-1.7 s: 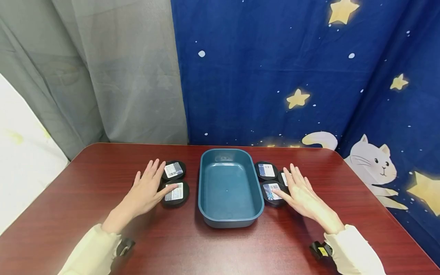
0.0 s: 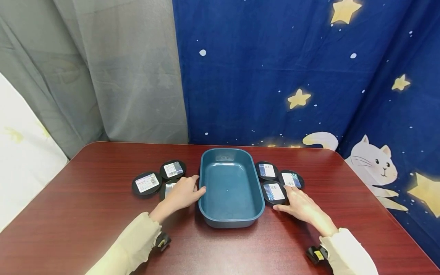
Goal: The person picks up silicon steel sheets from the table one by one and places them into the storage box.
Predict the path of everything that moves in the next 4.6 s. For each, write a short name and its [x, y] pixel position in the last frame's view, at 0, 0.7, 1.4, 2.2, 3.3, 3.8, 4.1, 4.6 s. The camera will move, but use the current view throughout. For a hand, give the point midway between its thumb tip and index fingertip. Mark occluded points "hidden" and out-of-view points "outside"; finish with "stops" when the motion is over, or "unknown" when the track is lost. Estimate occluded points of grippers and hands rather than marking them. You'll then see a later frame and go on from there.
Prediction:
black round steel sheet with label: [274, 193] [273, 193] [273, 192] [275, 193] [276, 179] [271, 175] [265, 173] [252, 167]
right hand: [276, 198] [269, 194] [271, 196] [271, 197] [275, 180] [270, 177] [263, 175] [249, 168]

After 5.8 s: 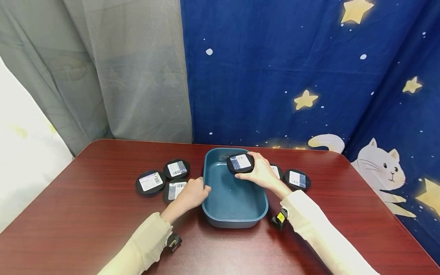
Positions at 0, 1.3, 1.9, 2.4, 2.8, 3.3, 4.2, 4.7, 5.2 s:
black round steel sheet with label: [241, 163] [233, 169] [231, 172] stops
right hand: [239, 164] [231, 172] [231, 177] [230, 176] [233, 173] [236, 168] [269, 165] [284, 167] [293, 170]

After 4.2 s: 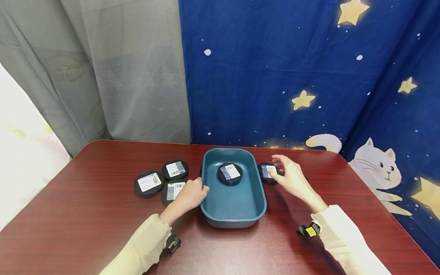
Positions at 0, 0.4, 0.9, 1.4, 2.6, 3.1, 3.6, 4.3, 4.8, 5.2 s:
black round steel sheet with label: [295, 179] [295, 179] [295, 179] [295, 179] [294, 179] [295, 179] [298, 173] [291, 166] [283, 164] [276, 164]
right hand: [267, 165] [282, 166] [291, 170] [294, 174] [291, 183] [293, 183] [296, 175] [290, 168] [281, 166] [273, 166]

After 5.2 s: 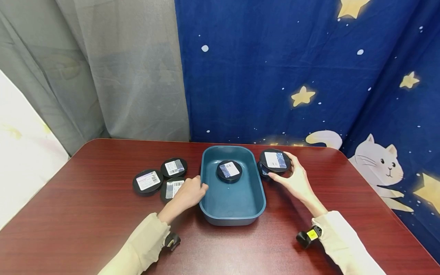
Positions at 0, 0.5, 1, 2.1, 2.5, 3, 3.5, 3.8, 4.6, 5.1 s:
black round steel sheet with label: [275, 161] [262, 160] [246, 160] [231, 164] stops
right hand: [273, 163] [260, 162] [245, 161] [229, 165] [228, 165] [228, 167] [228, 169] [228, 168] [233, 167] [243, 156]

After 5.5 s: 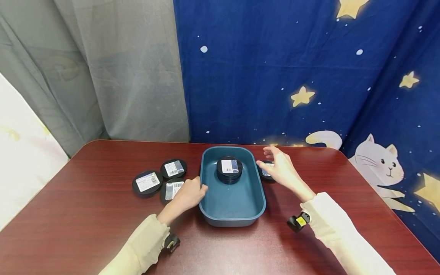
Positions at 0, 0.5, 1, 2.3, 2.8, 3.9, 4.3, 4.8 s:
black round steel sheet with label: [267, 171] [267, 171] [267, 171] [268, 170] [268, 170] [269, 168] [270, 163] [272, 160]
right hand: [257, 156] [271, 160] [276, 165] [267, 176] [266, 174] [267, 170] [268, 167] [269, 163]

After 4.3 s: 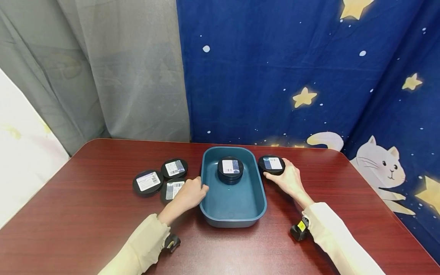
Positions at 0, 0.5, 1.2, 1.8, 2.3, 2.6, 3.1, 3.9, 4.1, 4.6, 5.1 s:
black round steel sheet with label: [272, 164] [273, 161] [265, 158] [251, 159] [241, 160] [237, 161] [234, 162] stops
right hand: [269, 168] [270, 164] [262, 160] [247, 161] [238, 162] [234, 163] [232, 164] [228, 165] [228, 165] [227, 165] [233, 160]

